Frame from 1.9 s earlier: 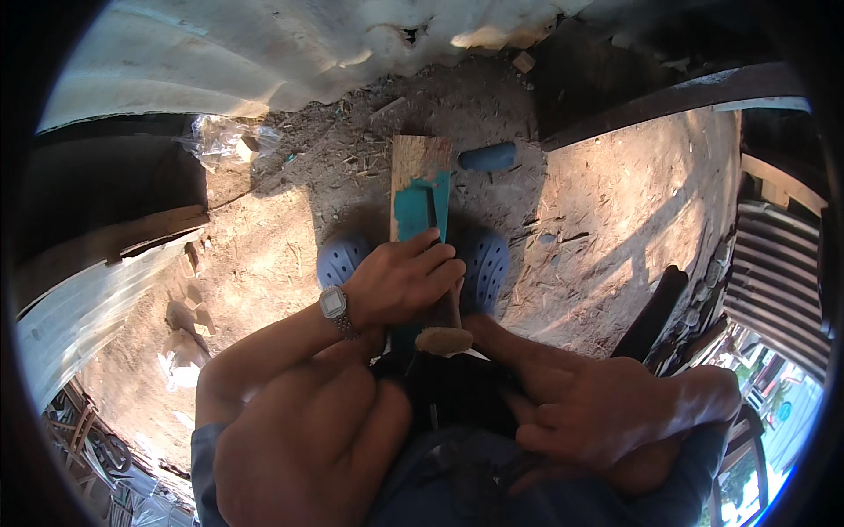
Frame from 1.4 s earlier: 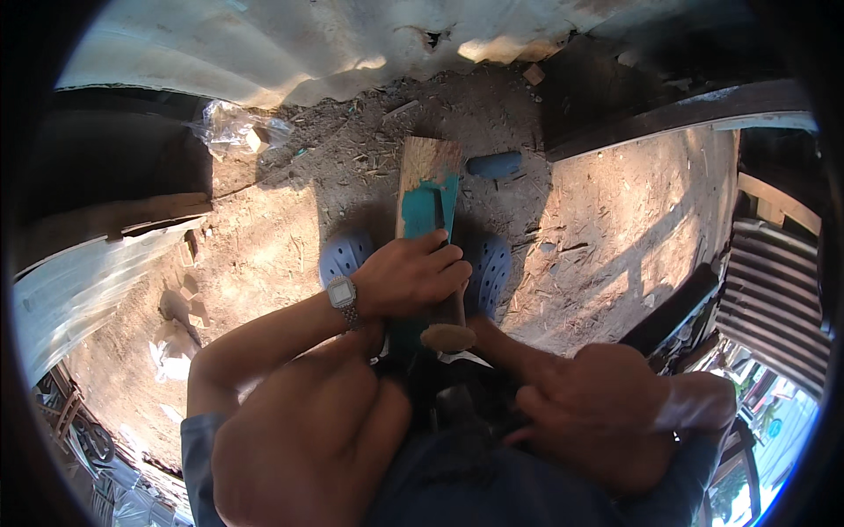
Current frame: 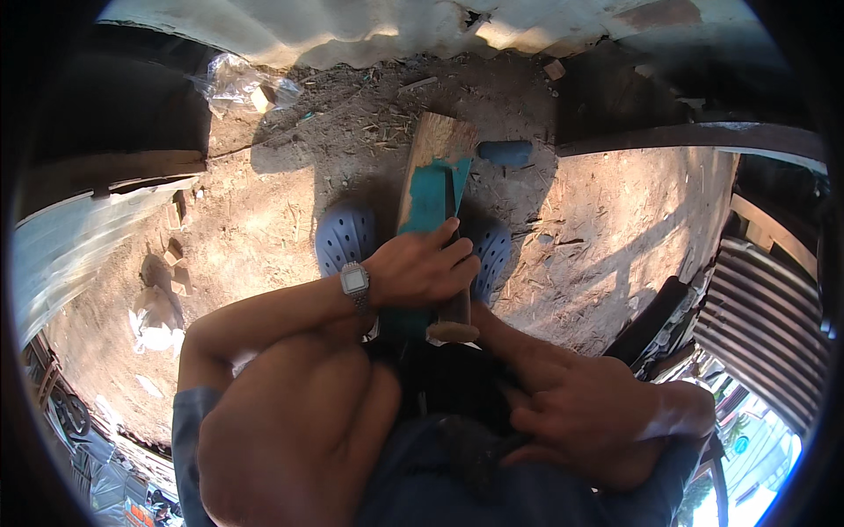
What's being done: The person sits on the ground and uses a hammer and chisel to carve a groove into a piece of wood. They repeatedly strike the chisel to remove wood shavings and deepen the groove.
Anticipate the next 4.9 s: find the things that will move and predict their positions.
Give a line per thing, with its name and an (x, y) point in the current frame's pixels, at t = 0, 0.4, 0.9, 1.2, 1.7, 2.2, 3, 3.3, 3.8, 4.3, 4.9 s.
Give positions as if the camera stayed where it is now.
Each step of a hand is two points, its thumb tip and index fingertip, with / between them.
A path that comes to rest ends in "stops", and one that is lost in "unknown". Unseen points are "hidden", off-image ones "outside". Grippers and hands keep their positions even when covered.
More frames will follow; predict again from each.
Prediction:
wooden-handled chisel blade: (452, 267) (451, 266) (449, 269) (443, 269) (443, 269) (442, 266) (447, 265) (451, 252) (379, 251) (301, 234) (346, 237)
black-handled hammer: (567, 411) (573, 378) (571, 379) (575, 381) (579, 386) (575, 374) (573, 390) (575, 386) (571, 275) (520, 259) (517, 250)
left hand: (459, 274)/(463, 264) (455, 275)/(459, 265) (453, 280)/(455, 269) (448, 280)/(452, 266) (451, 279)/(457, 264) (450, 277)/(455, 265) (450, 277)/(458, 266) (453, 265)/(458, 256) (389, 253)/(393, 249) (321, 239)/(322, 234) (354, 259)/(366, 247)
right hand: (519, 401)/(555, 384) (521, 412)/(548, 391) (512, 413)/(543, 393) (511, 405)/(543, 395) (508, 419)/(545, 407) (511, 422)/(546, 406) (516, 417)/(552, 396) (515, 421)/(557, 394) (525, 279)/(551, 278) (487, 252)/(505, 251) (484, 227)/(503, 231)

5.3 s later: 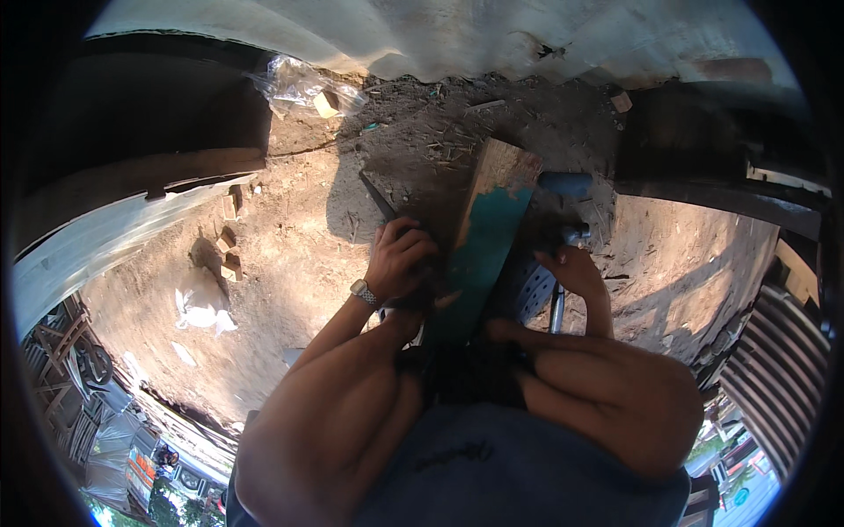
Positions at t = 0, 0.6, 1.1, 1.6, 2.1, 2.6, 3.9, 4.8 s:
wooden-handled chisel blade: (406, 240) (411, 241) (400, 274) (492, 291) (491, 283) (514, 265) (565, 210) (562, 219)
ball-peen hammer: hidden hidden hidden (572, 254) (572, 252) (584, 262) (672, 364) (733, 403)
left hand: (423, 267)/(432, 251) (419, 259)/(428, 249) (426, 282)/(428, 263) (486, 308)/(510, 288) (503, 292)/(510, 268) (515, 276)/(528, 248) (590, 236)/(576, 204) (590, 250)/(577, 216)
right hand: (537, 257)/(559, 263) (537, 254)/(555, 268) (538, 252)/(557, 269) (540, 255)/(559, 272) (565, 261)/(571, 258) (584, 259)/(581, 257) (674, 349)/(674, 319) (775, 404)/(755, 372)

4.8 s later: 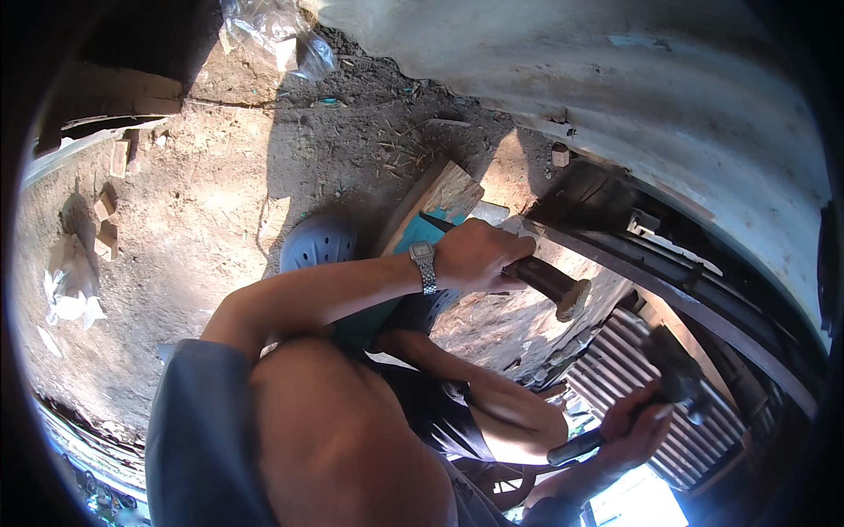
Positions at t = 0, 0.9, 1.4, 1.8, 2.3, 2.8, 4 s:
wooden-handled chisel blade: (502, 258) (501, 281) (492, 277) (496, 267) (494, 273) (499, 286) (490, 281)
ball-peen hammer: (640, 408) (579, 400) (568, 399) (602, 421) (581, 392) (569, 406) (555, 408)
left hand: (522, 289)/(518, 259) (517, 310)/(514, 284) (501, 292)/(511, 281) (510, 287)/(509, 269) (510, 296)/(508, 275) (513, 312)/(513, 286) (508, 303)/(506, 281)
right hand: (670, 410)/(651, 391) (604, 389)/(580, 393) (581, 394)/(560, 395) (634, 411)/(611, 405) (602, 381)/(575, 389) (595, 397)/(568, 401) (553, 404)/(544, 409)

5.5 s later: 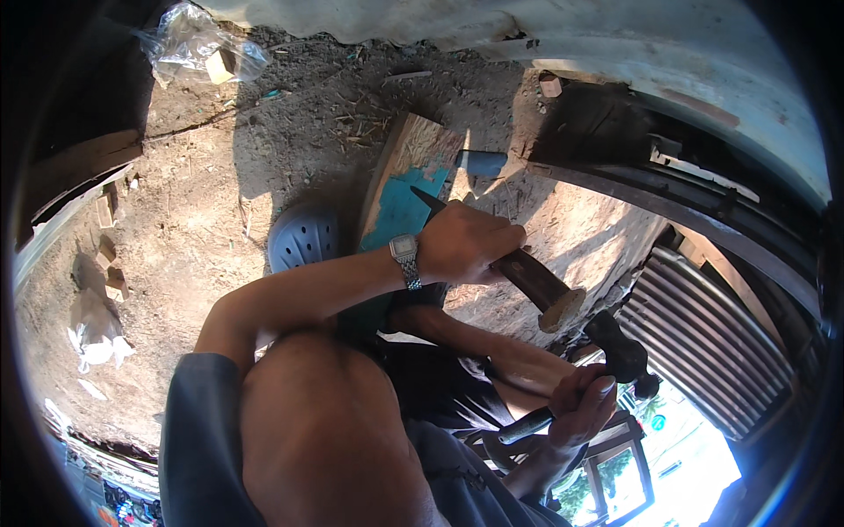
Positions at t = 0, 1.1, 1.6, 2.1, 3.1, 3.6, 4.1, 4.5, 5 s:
wooden-handled chisel blade: (494, 249) (489, 239) stops
ball-peen hammer: (589, 389) (586, 385) (599, 389) (594, 366) (586, 382) (587, 385) (578, 389) (576, 384) (573, 383)
left hand: (513, 274)/(510, 247) (513, 255)/(503, 238) (513, 255)/(502, 228) (512, 262)/(504, 234) (504, 258)/(508, 237) (510, 259)/(506, 238) (519, 248)/(506, 237) (514, 255)/(508, 239) (512, 258)/(507, 234)
right hand: (612, 377)/(582, 384) (607, 378)/(577, 380) (620, 390)/(590, 383) (632, 368)/(598, 378) (609, 375)/(579, 378) (614, 379)/(582, 379) (597, 389)/(566, 380) (593, 385)/(564, 376) (585, 384)/(561, 373)

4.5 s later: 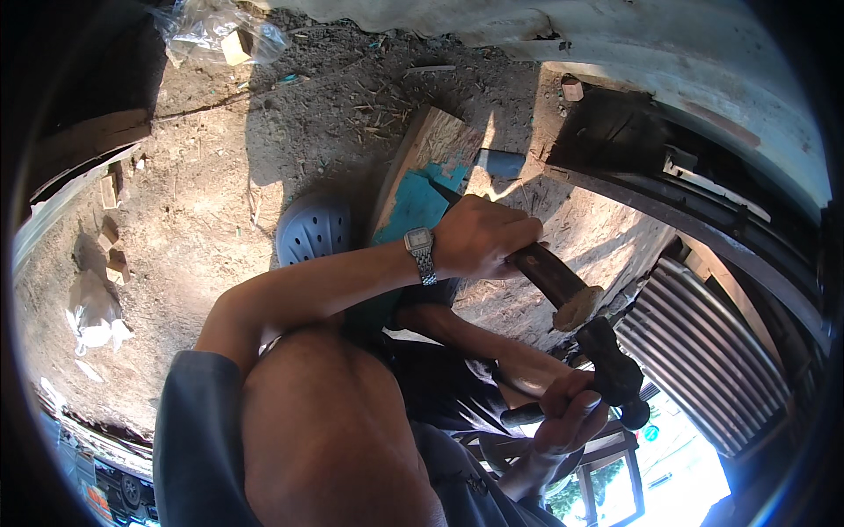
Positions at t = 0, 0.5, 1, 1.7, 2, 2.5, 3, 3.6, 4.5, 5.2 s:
wooden-handled chisel blade: (506, 242) (509, 241) (510, 239) (510, 238) (507, 231) (513, 254) (506, 260) (507, 255) stops
ball-peen hammer: (585, 394) (582, 393) (582, 391) (584, 391) (672, 455) (598, 401) (582, 390) (579, 399) (572, 398) (585, 420)
left hand: (531, 259)/(527, 243) (529, 262)/(526, 238) (532, 261)/(525, 236) (532, 258)/(523, 234) (529, 255)/(521, 231) (534, 276)/(532, 251) (518, 279)/(525, 257) (526, 261)/(521, 250) (526, 265)/(522, 253) (522, 268)/(526, 250)
right hand: (603, 396)/(573, 385) (596, 394)/(570, 382) (598, 390)/(569, 381) (600, 392)/(569, 381) (706, 464)/(679, 448) (633, 397)/(598, 401) (611, 392)/(576, 386) (589, 405)/(565, 395) (581, 406)/(557, 392) (620, 421)/(596, 403)

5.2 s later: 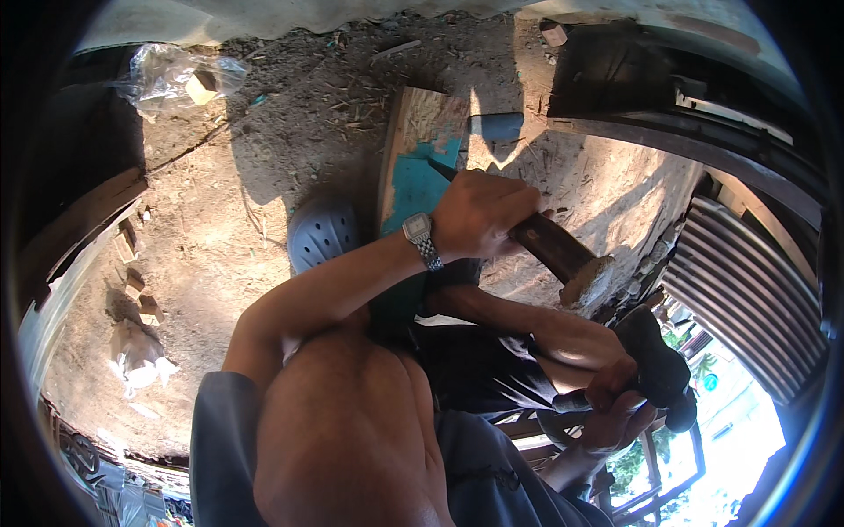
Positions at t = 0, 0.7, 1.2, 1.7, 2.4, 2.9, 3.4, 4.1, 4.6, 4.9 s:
wooden-handled chisel blade: (513, 220) (514, 218) (522, 252) (517, 236) stops
ball-peen hammer: (625, 393) (674, 450) (620, 392) (599, 383) (598, 379) (600, 381) (614, 393) (594, 385) (584, 379) (594, 385)
left hand: (536, 233)/(534, 213) (540, 233)/(529, 213) (538, 274)/(540, 252) (535, 249)/(532, 233) (541, 238)/(529, 231) (536, 241)/(533, 227) (537, 249)/(537, 235) (536, 248)/(533, 236) (543, 235)/(532, 230) (543, 234)/(534, 228)
right hand: (662, 391)/(636, 372) (703, 473)/(694, 436) (639, 403)/(612, 386) (604, 397)/(584, 372) (602, 390)/(581, 371) (621, 395)/(596, 382) (638, 385)/(612, 389) (602, 391)/(578, 378) (584, 390)/(570, 367) (595, 398)/(584, 371)

